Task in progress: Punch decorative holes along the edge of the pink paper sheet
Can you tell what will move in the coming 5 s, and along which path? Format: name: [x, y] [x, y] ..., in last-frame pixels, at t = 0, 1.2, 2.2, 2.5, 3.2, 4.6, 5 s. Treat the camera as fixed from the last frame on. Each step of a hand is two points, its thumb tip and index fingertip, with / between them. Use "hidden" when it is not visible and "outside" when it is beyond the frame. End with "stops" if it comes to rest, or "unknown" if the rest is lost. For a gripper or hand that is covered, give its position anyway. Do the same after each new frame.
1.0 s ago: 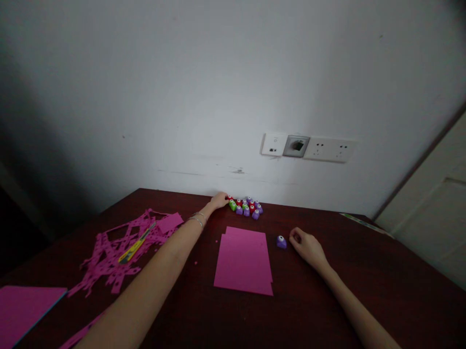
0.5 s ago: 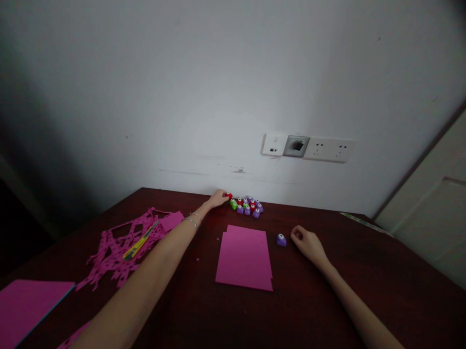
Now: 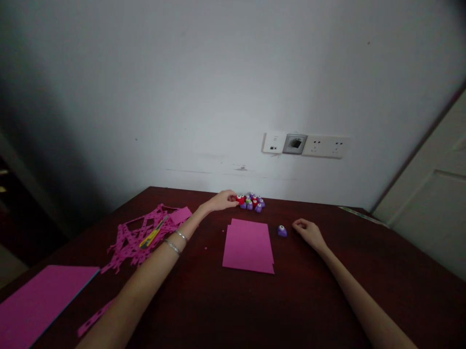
red craft punch: [240, 200] [255, 227] [275, 231] [276, 233] [276, 231] [273, 227] [270, 230]
left hand: [239, 203]/[238, 203] [251, 231]/[254, 227] [231, 235]/[229, 227] [230, 234]/[230, 226] [236, 224]/[233, 226] [234, 217]/[234, 220] [234, 219]/[233, 222]
right hand: [294, 225]/[294, 228] [260, 233]/[256, 224] [276, 235]/[278, 233] [277, 237]/[279, 236] [276, 235]/[279, 234] [273, 232]/[276, 229] [271, 235]/[273, 231]

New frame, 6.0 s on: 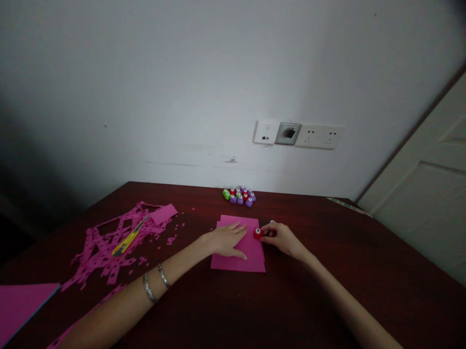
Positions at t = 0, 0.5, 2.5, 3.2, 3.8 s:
left hand: [247, 260]/[249, 231] [248, 261]/[249, 230] [265, 231]/[253, 241] [262, 234]/[253, 240] [263, 233]/[249, 227]
right hand: [261, 238]/[259, 234] [261, 239]/[259, 233] [257, 233]/[267, 240] [255, 233]/[264, 237] [255, 234]/[267, 239]

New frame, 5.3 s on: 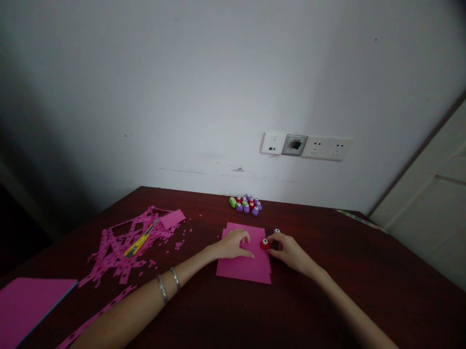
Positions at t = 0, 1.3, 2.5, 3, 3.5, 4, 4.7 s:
red craft punch: [265, 244] [265, 240] [265, 239] [271, 236] [280, 251] stops
left hand: [256, 259]/[249, 245] [236, 230]/[233, 229] [234, 228]/[235, 229] [233, 227]/[236, 227] [235, 228]/[236, 228] [235, 228]/[238, 224] [229, 222]/[234, 220]
right hand: [269, 249]/[265, 243] [267, 245]/[266, 237] [268, 245]/[265, 239] [275, 241]/[270, 236] [286, 257]/[281, 251] [282, 258]/[278, 249] [291, 238]/[296, 246]

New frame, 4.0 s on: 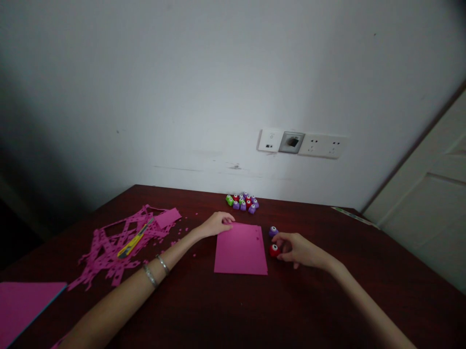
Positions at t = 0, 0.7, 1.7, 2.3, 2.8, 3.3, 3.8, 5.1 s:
green craft punch: [230, 202] [230, 202] [230, 201] [231, 200] [227, 207] [241, 221] [256, 240] [262, 237]
left hand: [231, 227]/[235, 222] [226, 220]/[230, 219] [232, 205]/[231, 205] [232, 204]/[229, 205] [228, 210]/[225, 209] [239, 225]/[239, 221] [254, 246]/[255, 240] [226, 232]/[226, 230]
right hand: [278, 256]/[274, 247] [287, 236]/[292, 244] [287, 236]/[293, 243] [286, 234]/[290, 242] [278, 258]/[276, 250] [279, 248]/[280, 246] [263, 249]/[257, 239] [263, 241]/[262, 243]

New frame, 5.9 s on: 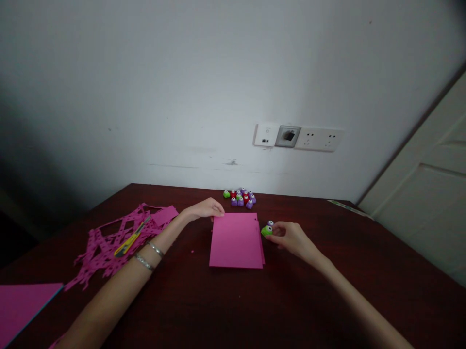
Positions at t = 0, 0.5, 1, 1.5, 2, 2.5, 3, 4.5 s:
green craft punch: [267, 232] [265, 232] [264, 233] [262, 235] [259, 236] [256, 241] stops
left hand: [225, 216]/[224, 218] [225, 216]/[225, 218] [225, 215]/[226, 217] [224, 214]/[225, 216] [224, 215]/[226, 217] [225, 220]/[227, 221] [234, 245]/[238, 220] [247, 243]/[244, 235]
right hand: [265, 236]/[270, 236] [264, 236]/[268, 236] [262, 238]/[267, 237] [262, 239]/[264, 240] [260, 241]/[258, 238] [257, 245]/[254, 242] [259, 247]/[255, 241] [258, 234]/[268, 247]

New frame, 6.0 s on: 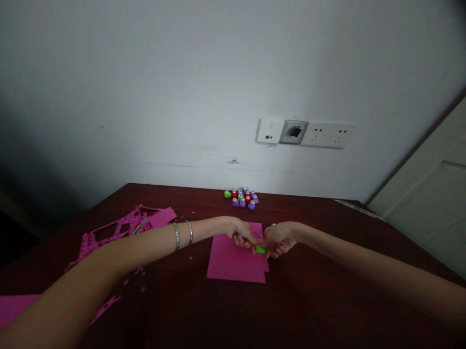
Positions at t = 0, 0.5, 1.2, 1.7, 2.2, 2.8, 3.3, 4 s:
green craft punch: [260, 249] [260, 250] [260, 251] [259, 247] [260, 248] [288, 235] [289, 239] [289, 240]
left hand: [264, 246]/[250, 254] [265, 246]/[250, 253] [255, 238]/[248, 236] [253, 258]/[249, 241] stops
right hand: [257, 249]/[268, 259] [257, 249]/[268, 258] [256, 241]/[269, 254] [262, 255]/[257, 245] [262, 254]/[261, 249] [290, 243]/[290, 238] [292, 245]/[291, 239] [296, 233]/[301, 239]

